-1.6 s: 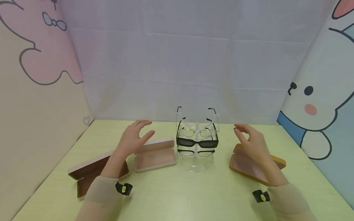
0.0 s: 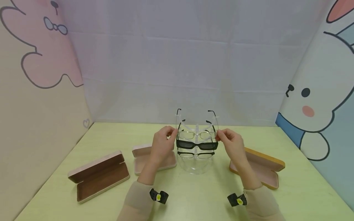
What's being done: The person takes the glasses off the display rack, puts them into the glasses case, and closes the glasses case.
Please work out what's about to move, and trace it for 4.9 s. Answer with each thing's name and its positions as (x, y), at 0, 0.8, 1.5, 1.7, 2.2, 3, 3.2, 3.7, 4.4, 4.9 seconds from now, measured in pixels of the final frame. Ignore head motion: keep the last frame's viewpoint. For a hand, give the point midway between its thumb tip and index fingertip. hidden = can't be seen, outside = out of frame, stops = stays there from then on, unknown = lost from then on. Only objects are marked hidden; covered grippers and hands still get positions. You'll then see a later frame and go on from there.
thin metal-framed glasses: (196, 134) (198, 134) (200, 138) (200, 138) (201, 139) (201, 141) (201, 141) (202, 142) (206, 143) (211, 144)
left hand: (176, 132) (177, 131) (179, 133) (179, 133) (179, 133) (179, 133) (178, 132) (179, 133) (184, 137) (189, 141)
right hand: (216, 133) (218, 132) (220, 135) (221, 134) (222, 135) (223, 139) (222, 140) (222, 142) (227, 142) (232, 143)

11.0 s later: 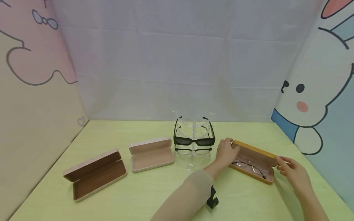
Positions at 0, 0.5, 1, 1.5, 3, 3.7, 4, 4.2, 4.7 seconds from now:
left hand: (235, 143) (237, 142) (239, 144) (238, 146) (234, 158) (231, 158) (222, 158) (217, 158) (193, 144)
right hand: (278, 158) (275, 155) (275, 157) (274, 160) (269, 167) (249, 148) (238, 145) (231, 143) (219, 138)

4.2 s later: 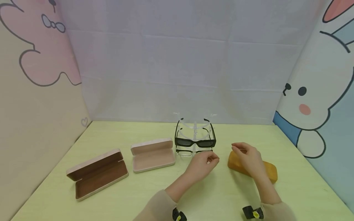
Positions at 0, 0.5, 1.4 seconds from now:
left hand: (218, 160) (193, 145) (174, 134)
right hand: (232, 145) (220, 139) (214, 135)

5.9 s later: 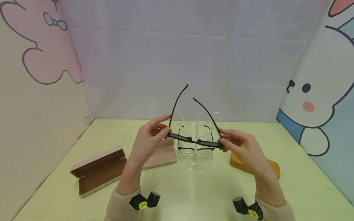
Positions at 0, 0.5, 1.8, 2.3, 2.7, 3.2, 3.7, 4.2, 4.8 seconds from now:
black sunglasses: (195, 141) (195, 141) (199, 143) (198, 143) (197, 142) (198, 143) (197, 144) (193, 142) (183, 142)
left hand: (169, 122) (170, 123) (173, 127) (173, 127) (174, 130) (176, 134) (178, 139) (175, 137) (162, 138)
right hand: (218, 136) (216, 139) (219, 141) (218, 139) (219, 138) (219, 137) (217, 138) (215, 138) (206, 143)

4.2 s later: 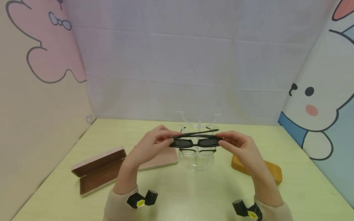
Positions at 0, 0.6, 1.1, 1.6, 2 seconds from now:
black sunglasses: (195, 142) (185, 143) (172, 147) (162, 151) (160, 154)
left hand: (177, 137) (163, 139) (148, 145) (141, 150) (139, 153)
right hand: (217, 139) (208, 144) (194, 149) (184, 151) (181, 152)

